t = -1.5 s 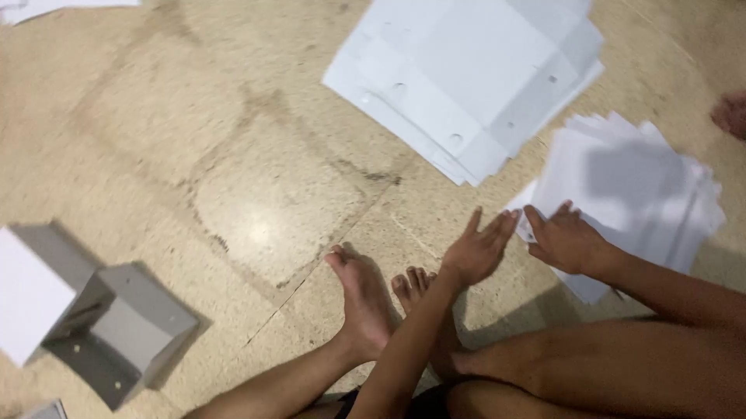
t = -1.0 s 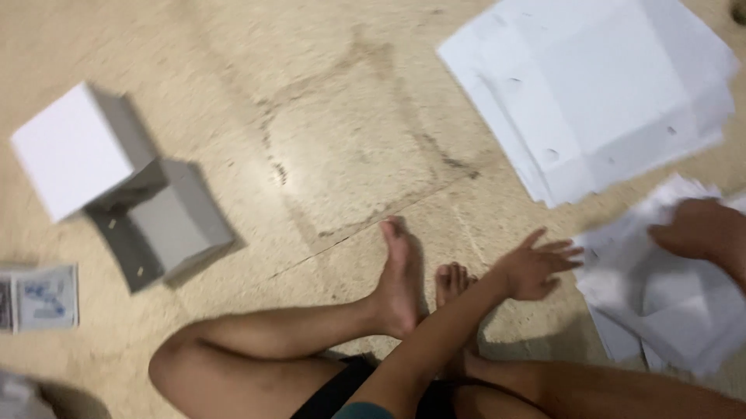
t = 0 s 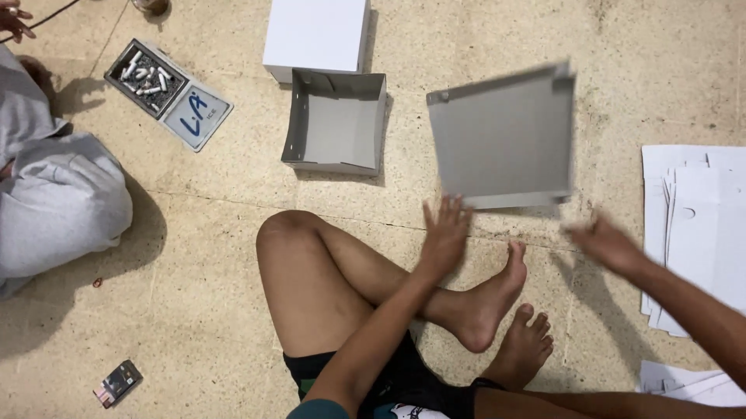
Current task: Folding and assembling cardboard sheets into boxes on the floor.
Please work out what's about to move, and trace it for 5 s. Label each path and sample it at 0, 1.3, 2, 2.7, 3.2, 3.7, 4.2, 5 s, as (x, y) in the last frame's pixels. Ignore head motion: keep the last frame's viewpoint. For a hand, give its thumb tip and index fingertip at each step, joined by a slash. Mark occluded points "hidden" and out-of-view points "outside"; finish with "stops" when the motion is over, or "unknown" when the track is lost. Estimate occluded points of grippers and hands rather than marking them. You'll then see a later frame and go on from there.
grey and white cardboard lid sheet: (501, 140) (462, 146) (460, 143) (455, 144) (460, 141) (452, 136) stops
left hand: (453, 231)/(470, 203) (446, 231)/(438, 212) (416, 210)/(423, 196) (418, 204)/(418, 194) (417, 199)/(422, 183) (434, 207)/(435, 186) stops
right hand: (564, 228)/(602, 205) (527, 179)/(527, 156) (514, 190)/(514, 176) (505, 188)/(512, 183) (509, 182)/(529, 168) (462, 185)/(470, 176) (443, 191)/(448, 189) (497, 168)/(498, 178)

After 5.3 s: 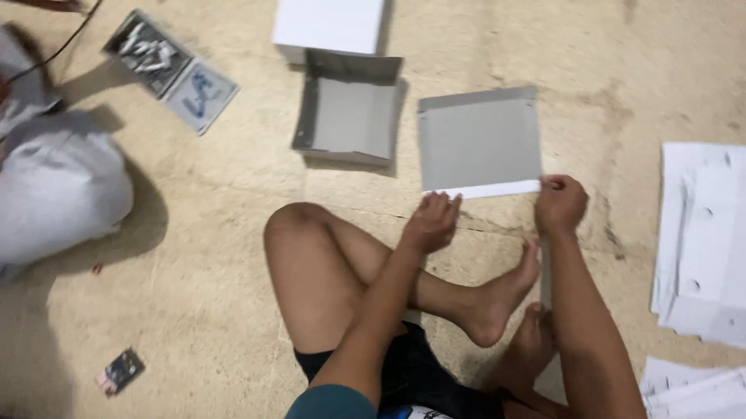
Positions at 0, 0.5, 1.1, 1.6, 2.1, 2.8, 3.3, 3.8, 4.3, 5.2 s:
grey and white cardboard lid sheet: (480, 142) (484, 145) (480, 147) (480, 146) (477, 145) (528, 150) (492, 151) (497, 139) (495, 145) (486, 157)
left hand: (453, 217)/(458, 196) (451, 223)/(457, 202) (448, 223)/(454, 202) (446, 222)/(453, 201) (447, 222)/(453, 200) (445, 217)/(463, 187) (445, 214)/(442, 186) (449, 214)/(466, 191) (448, 214)/(456, 197) (435, 202)/(431, 201)
right hand: (543, 182)/(545, 185) (479, 209)/(473, 208) (475, 207)/(469, 208) (508, 202)/(499, 204) (523, 201)/(524, 197) (470, 212)/(482, 198) (514, 199)/(543, 173) (505, 200)/(522, 184) (509, 203)/(503, 178) (526, 207)/(534, 197)

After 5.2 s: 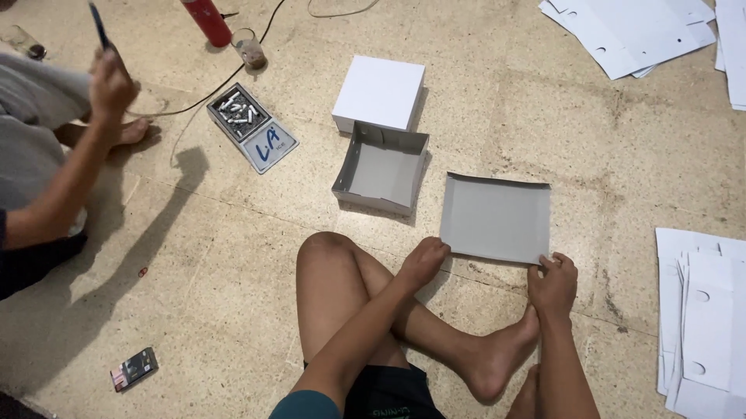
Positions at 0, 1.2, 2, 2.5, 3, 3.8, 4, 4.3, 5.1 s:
left hand: (448, 253)/(444, 252) (452, 261)/(457, 255) (462, 276)/(472, 251) (464, 276)/(473, 251) (462, 276)/(470, 252) (462, 279)/(470, 252) (460, 279)/(468, 251) (459, 277)/(460, 247) (455, 269)/(466, 237)
right hand: (533, 268)/(540, 261) (523, 258)/(537, 251) (490, 254)/(494, 252) (514, 254)/(515, 256) (506, 258)/(503, 259) (523, 264)/(529, 258) (525, 264)/(531, 262) (526, 266)/(530, 257) (530, 271)/(541, 251)

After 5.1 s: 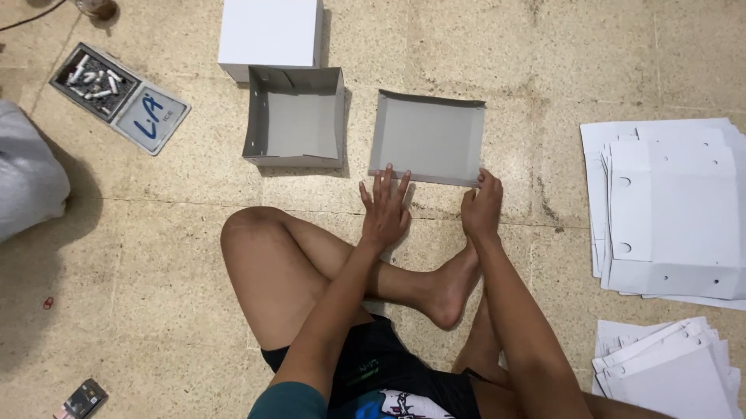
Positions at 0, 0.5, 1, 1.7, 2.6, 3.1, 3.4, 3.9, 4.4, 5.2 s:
grey and white cardboard lid sheet: (428, 137) (410, 144) (431, 148) (425, 144) (418, 142) (408, 143) (409, 145) stops
left hand: (404, 208)/(408, 173) (417, 214)/(413, 198) (416, 219)/(414, 211) (383, 204)/(387, 204) (378, 190)/(385, 189) (375, 190)/(366, 174) (374, 192)/(367, 175) (375, 195)/(369, 175) (395, 208)/(373, 177) (380, 195)/(373, 184)
right hand: (473, 193)/(481, 170) (460, 188)/(459, 174) (490, 181)/(491, 173) (478, 184)/(487, 164) (476, 181)/(480, 170) (456, 195)/(462, 172) (461, 193)/(463, 173) (461, 185)/(465, 182) (437, 197)/(461, 167) (448, 186)/(453, 173)

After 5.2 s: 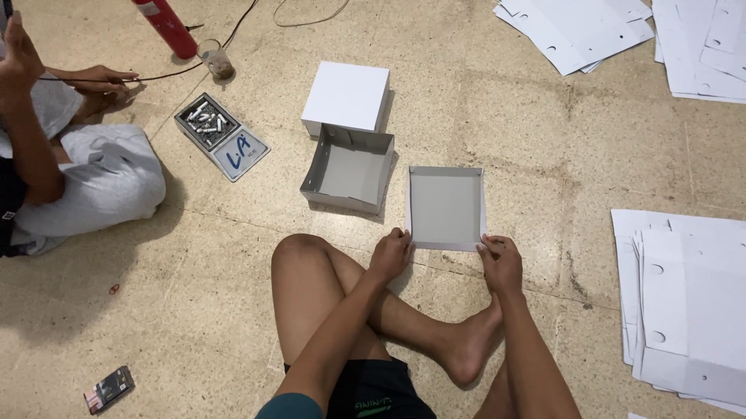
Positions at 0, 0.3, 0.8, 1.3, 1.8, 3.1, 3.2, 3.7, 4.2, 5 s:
grey and white cardboard lid sheet: (446, 208) (447, 206) (449, 204) (449, 203) (449, 204) (449, 225) (449, 225) (452, 230) (448, 225) (448, 217)
left hand: (412, 245)/(408, 234) (409, 246)/(407, 232) (414, 248)/(411, 234) (417, 249)/(411, 225) (413, 247)/(414, 223) (438, 275)/(420, 256) (438, 280)/(424, 255) (434, 280)/(428, 252) (428, 269)/(425, 244) (427, 268)/(424, 261)
right hand: (477, 247)/(483, 236) (481, 247)/(490, 233) (481, 248)/(492, 231) (477, 249)/(493, 229) (474, 249)/(486, 231) (490, 242)/(510, 225) (494, 244)/(513, 228) (506, 247)/(517, 241) stops

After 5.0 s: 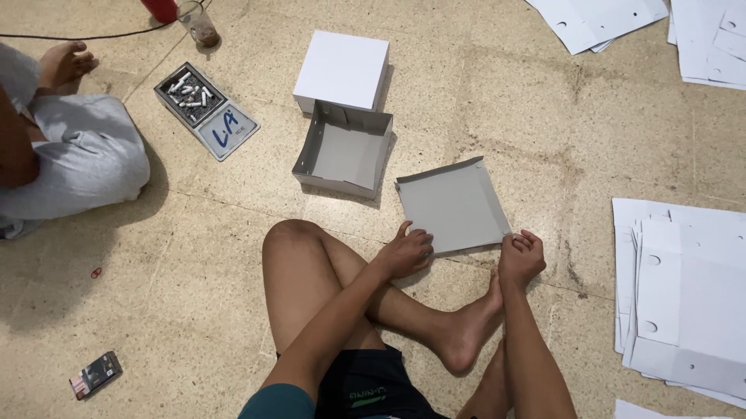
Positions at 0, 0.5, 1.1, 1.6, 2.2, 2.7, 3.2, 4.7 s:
grey and white cardboard lid sheet: (452, 207) (457, 205) (458, 206) (449, 203) (460, 195) (459, 195) (459, 194) (451, 197)
left hand: (429, 258)/(427, 251) (426, 251)/(422, 245) (430, 254)/(424, 244) (399, 232)/(394, 222) (420, 239)/(424, 209) (467, 260)/(466, 255) (471, 257)/(468, 255) (446, 254)/(444, 255)
right hand: (509, 238)/(521, 233) (510, 240)/(519, 237) (506, 241)/(509, 244) (499, 240)/(500, 241) (494, 243)/(498, 235) (484, 243)/(483, 245) (482, 242)/(484, 242) (493, 238)/(486, 237)

